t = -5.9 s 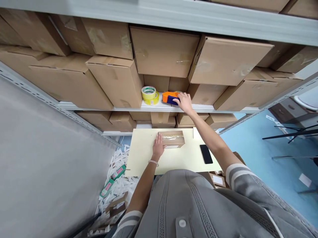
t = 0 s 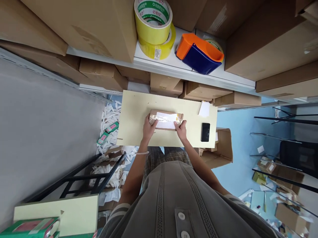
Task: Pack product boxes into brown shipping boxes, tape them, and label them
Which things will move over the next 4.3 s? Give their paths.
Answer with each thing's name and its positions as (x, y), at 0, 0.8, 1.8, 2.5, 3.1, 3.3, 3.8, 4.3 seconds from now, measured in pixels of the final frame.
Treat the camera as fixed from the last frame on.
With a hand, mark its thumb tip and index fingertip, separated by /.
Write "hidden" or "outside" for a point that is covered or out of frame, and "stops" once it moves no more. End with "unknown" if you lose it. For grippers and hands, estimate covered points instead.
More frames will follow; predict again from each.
strip of white shipping labels: (204, 109) (204, 108) (206, 116) (204, 119) stops
left hand: (157, 120)/(150, 114) (185, 136)/(181, 128) (206, 128)/(204, 130) (203, 131)/(199, 136) (200, 130)/(198, 137) (199, 131)/(198, 136) (198, 133)/(197, 133) (201, 135)/(198, 136)
right hand: (175, 122)/(181, 125) (201, 113)/(200, 108) (205, 141)/(202, 139) (201, 128)/(201, 128) (198, 129)/(200, 128) (197, 129)/(199, 128) (196, 129)/(199, 129) (201, 126)/(199, 127)

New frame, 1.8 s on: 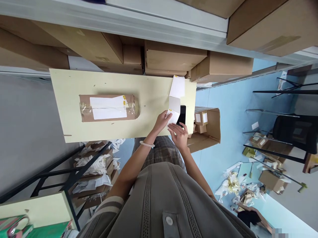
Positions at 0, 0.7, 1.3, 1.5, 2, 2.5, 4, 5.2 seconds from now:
single white shipping label: hidden hidden hidden hidden hidden hidden (160, 133) (156, 143)
left hand: (173, 113)/(172, 117) (168, 118)/(165, 125) (165, 118)/(164, 126) (165, 118)/(165, 125) (165, 121)/(165, 121) (168, 124)/(166, 124) (161, 130)/(160, 134) (155, 152)/(155, 146)
right hand: (169, 131)/(166, 129) (165, 115)/(168, 114) (164, 115)/(167, 114) (163, 116)/(167, 115) (163, 116)/(167, 115) (166, 112)/(166, 113) (170, 121)/(166, 124) (161, 155)/(152, 147)

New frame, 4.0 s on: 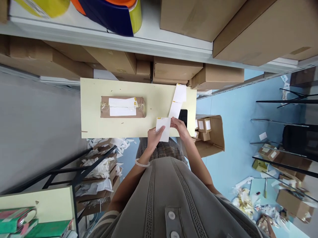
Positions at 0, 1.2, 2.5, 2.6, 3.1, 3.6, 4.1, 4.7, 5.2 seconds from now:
single white shipping label: (163, 129) (159, 129) (34, 159) (16, 170) outside outside (8, 155) (14, 141) (21, 150)
label backing paper: hidden hidden hidden hidden hidden hidden (7, 159) outside hidden
left hand: (164, 126)/(163, 131) (158, 137)/(158, 134) (30, 157)/(42, 155) (9, 167)/(22, 167) outside outside outside outside (17, 141)/(34, 138)
right hand: (171, 118)/(169, 121) (163, 140)/(156, 132) (32, 158)/(33, 155) (10, 166)/(18, 165) outside outside (8, 160)/(30, 156) (2, 143)/(33, 140) (17, 146)/(35, 145)

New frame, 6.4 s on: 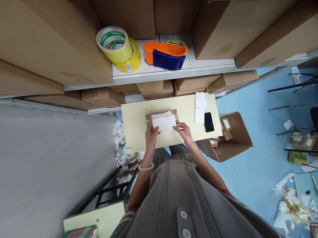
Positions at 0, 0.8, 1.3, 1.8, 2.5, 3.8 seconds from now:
small brown shipping box: (162, 118) (162, 118) (163, 120) (164, 120) (163, 117) (181, 130)
single white shipping label: (164, 123) (163, 120) (163, 120) (162, 121) (162, 122) (197, 146)
left hand: (159, 126)/(157, 128) (155, 123)/(155, 123) (154, 124)/(149, 117) (155, 126)/(154, 118) (155, 129)/(153, 120) (187, 152)/(186, 139)
right hand: (173, 126)/(175, 127) (172, 122)/(173, 123) (174, 120)/(175, 115) (172, 124)/(170, 115) (172, 126)/(172, 117) (209, 156)/(209, 146)

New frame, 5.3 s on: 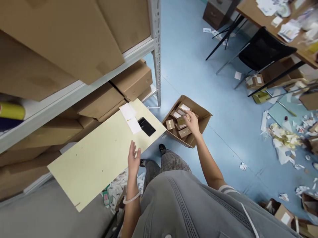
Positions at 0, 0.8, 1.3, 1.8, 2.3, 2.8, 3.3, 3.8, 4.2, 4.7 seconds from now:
small brown shipping box: (183, 114) (190, 126) stops
left hand: (139, 148)/(132, 141) (94, 224)/(76, 221) outside outside outside outside outside outside outside outside
right hand: (185, 117)/(184, 110) (157, 150)/(154, 144) outside outside outside outside outside outside outside outside/(102, 219)

